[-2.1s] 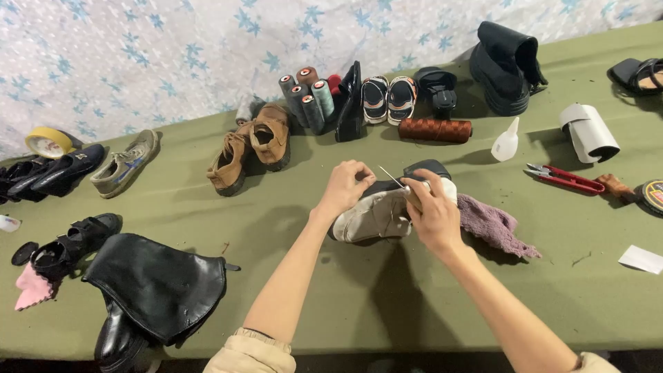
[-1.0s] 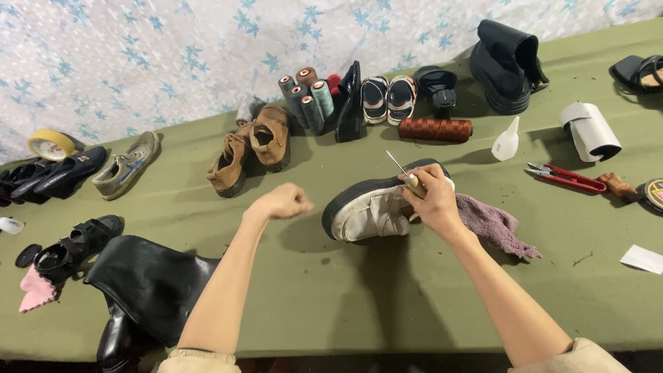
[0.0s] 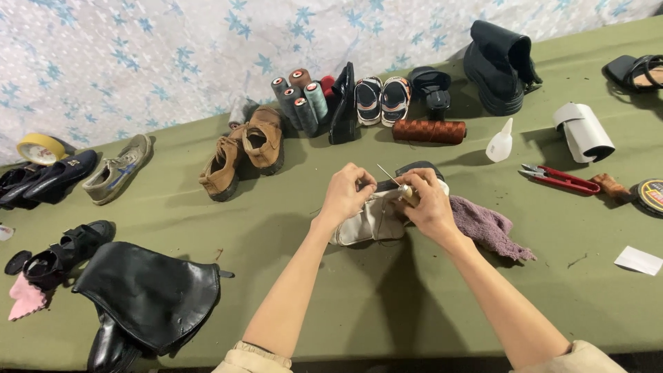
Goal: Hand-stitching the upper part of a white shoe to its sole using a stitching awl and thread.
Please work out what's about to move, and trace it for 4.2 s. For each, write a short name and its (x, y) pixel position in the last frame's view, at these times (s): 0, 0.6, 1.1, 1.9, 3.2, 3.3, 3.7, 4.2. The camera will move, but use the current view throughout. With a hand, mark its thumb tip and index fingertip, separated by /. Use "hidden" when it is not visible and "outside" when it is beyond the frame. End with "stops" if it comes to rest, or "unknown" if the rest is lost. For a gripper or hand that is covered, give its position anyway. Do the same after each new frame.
wooden-handled stitching awl: (403, 189) (393, 180) (393, 175) (396, 172) (395, 180) (393, 180) (415, 210) (418, 206)
left hand: (374, 189)/(372, 187) (367, 187)/(368, 188) (361, 202)/(373, 188) (366, 186)/(365, 185) (353, 184)/(363, 185) (352, 185)/(363, 185) (353, 187)/(361, 186) (356, 190)/(364, 189)
right hand: (399, 203)/(396, 181) (395, 191)/(397, 182) (396, 187)/(400, 180) (396, 183)/(401, 178) (396, 192)/(400, 179) (395, 194)/(398, 178) (410, 218)/(403, 208) (399, 217)/(399, 218)

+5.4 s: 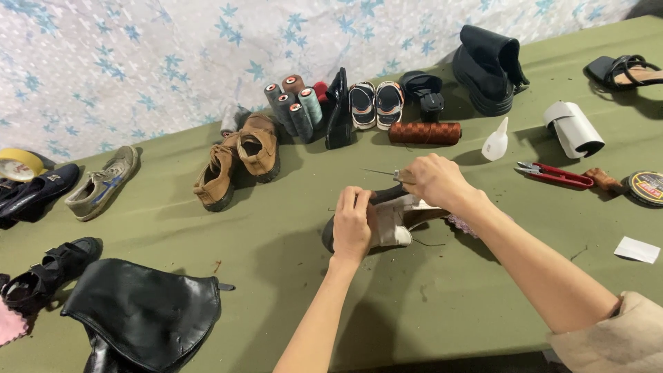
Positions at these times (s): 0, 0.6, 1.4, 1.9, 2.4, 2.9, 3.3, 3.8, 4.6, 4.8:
wooden-handled stitching awl: (399, 175) (392, 177) (433, 208) (430, 210) (428, 210) (420, 208) (418, 218) (417, 221) (430, 210) (431, 210)
left hand: (362, 202)/(370, 202) (365, 203)/(372, 202) (380, 202)/(372, 198) (387, 204)/(374, 201) stops
right hand: (407, 187)/(414, 181) (408, 184)/(410, 185) (444, 216)/(436, 203) (433, 219)/(431, 207) (429, 219)/(429, 210) (420, 213)/(421, 212) (419, 226)/(417, 216) (418, 230)/(418, 216) (429, 210)/(423, 211) (435, 214)/(430, 210)

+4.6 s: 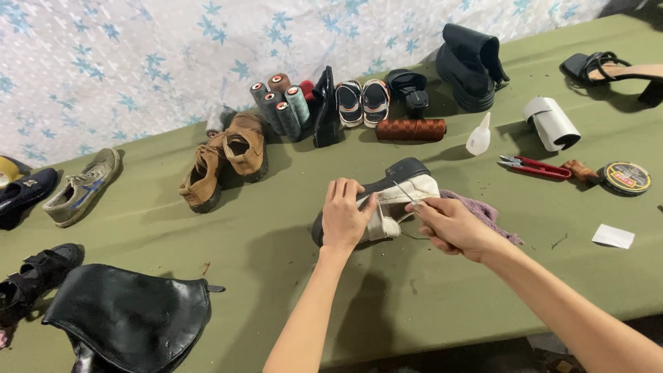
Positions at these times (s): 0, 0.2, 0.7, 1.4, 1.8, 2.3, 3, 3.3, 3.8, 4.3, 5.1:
wooden-handled stitching awl: (417, 204) (418, 203) (411, 201) (425, 191) (410, 199) (410, 196) (392, 170) (388, 166) (383, 181) (376, 170) (381, 165)
left hand: (374, 196)/(359, 196) (375, 196)/(359, 195) (374, 196)/(360, 197) (369, 187)/(357, 181) (358, 185)/(358, 182) (361, 193)/(360, 183) (365, 193)/(369, 187) (371, 188)/(369, 188) (360, 179)/(358, 179) (378, 190)/(364, 181) (368, 192)/(357, 184)
right hand: (416, 204)/(410, 205) (422, 207)/(417, 204) (412, 204)/(405, 205) (423, 205)/(424, 195) (412, 219)/(410, 203) (416, 215)/(414, 201) (388, 184)/(391, 175) (388, 179)/(390, 168) (392, 189)/(390, 179) (390, 179)/(389, 173) (391, 175)/(391, 170)

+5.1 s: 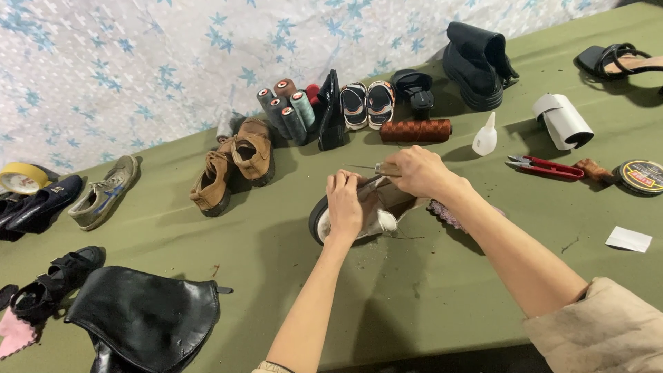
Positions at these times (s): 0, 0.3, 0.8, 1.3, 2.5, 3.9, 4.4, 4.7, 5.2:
white shoe with black sole: (371, 205) (373, 207) (376, 207) (372, 204) (373, 196) (374, 195) (391, 205) (388, 206) (381, 213)
wooden-handled stitching awl: (381, 168) (386, 171) (394, 173) (398, 172) (378, 207) (374, 203) (401, 229) (398, 237) (396, 242)
left hand: (370, 195)/(360, 187) (363, 191)/(361, 187) (373, 199)/(364, 189) (365, 194)/(364, 185) (360, 189)/(359, 178) (361, 193)/(357, 180) (379, 215)/(372, 198) (371, 222)/(367, 209) (370, 232)/(356, 219)
right hand: (392, 178)/(391, 173) (393, 181)/(398, 180) (395, 183)/(395, 179) (397, 183)/(397, 170) (388, 216)/(387, 197) (384, 216)/(386, 204) (408, 244)/(412, 236) (401, 250)/(407, 237) (398, 256)/(404, 245)

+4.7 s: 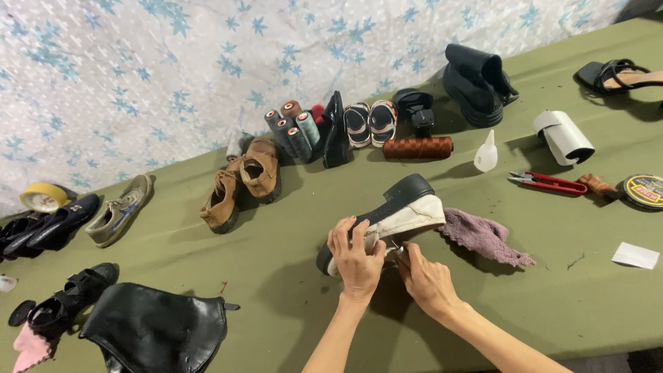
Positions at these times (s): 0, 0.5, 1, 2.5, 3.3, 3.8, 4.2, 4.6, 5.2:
white shoe with black sole: (387, 222) (381, 230) (379, 229) (381, 233) (372, 235) (363, 244) stops
wooden-handled stitching awl: (400, 252) (399, 257) (398, 258) (398, 262) (387, 244) (370, 232) stops
left hand: (372, 238)/(367, 225) (370, 248)/(356, 235) (370, 250)/(355, 235) (366, 250)/(354, 230) (355, 227)/(354, 221) (352, 235)/(352, 232) stops
right hand: (403, 265)/(409, 252) (400, 271)/(406, 260) (400, 272)/(407, 262) (400, 273)/(402, 254) (388, 257)/(389, 239) (376, 238)/(377, 230) stops

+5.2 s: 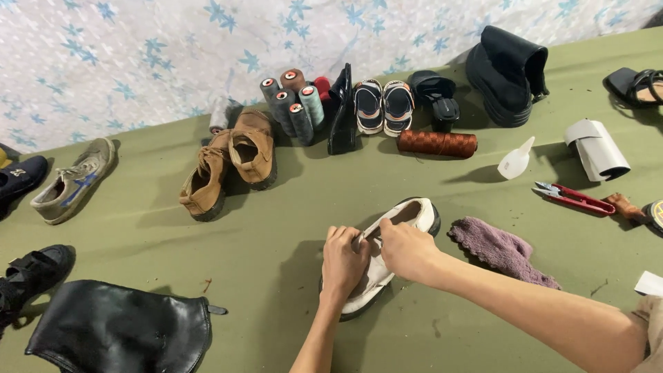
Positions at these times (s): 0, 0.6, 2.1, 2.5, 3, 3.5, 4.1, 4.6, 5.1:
white shoe with black sole: (376, 257) (378, 256) (394, 258) (383, 264) (377, 259) (374, 260) (376, 260) (379, 259) (383, 265)
wooden-handled stitching awl: (379, 239) (381, 237) (402, 278) (398, 289) (393, 278) (391, 279) (390, 280) (393, 282) (400, 288)
left hand: (362, 243)/(360, 243) (364, 245)/(360, 244) (375, 283)/(364, 269) (352, 287)/(346, 285) (346, 282)/(342, 282) (349, 275)/(341, 264) (351, 276)/(344, 267) (357, 269)/(351, 261) (358, 270)/(356, 270)
right hand: (390, 248)/(390, 237) (387, 248)/(390, 237) (404, 283)/(409, 277) (401, 292)/(412, 300) (398, 285)/(398, 276) (398, 283)/(399, 279) (392, 288)/(397, 280) (395, 287)/(398, 282) (401, 293)/(404, 291)

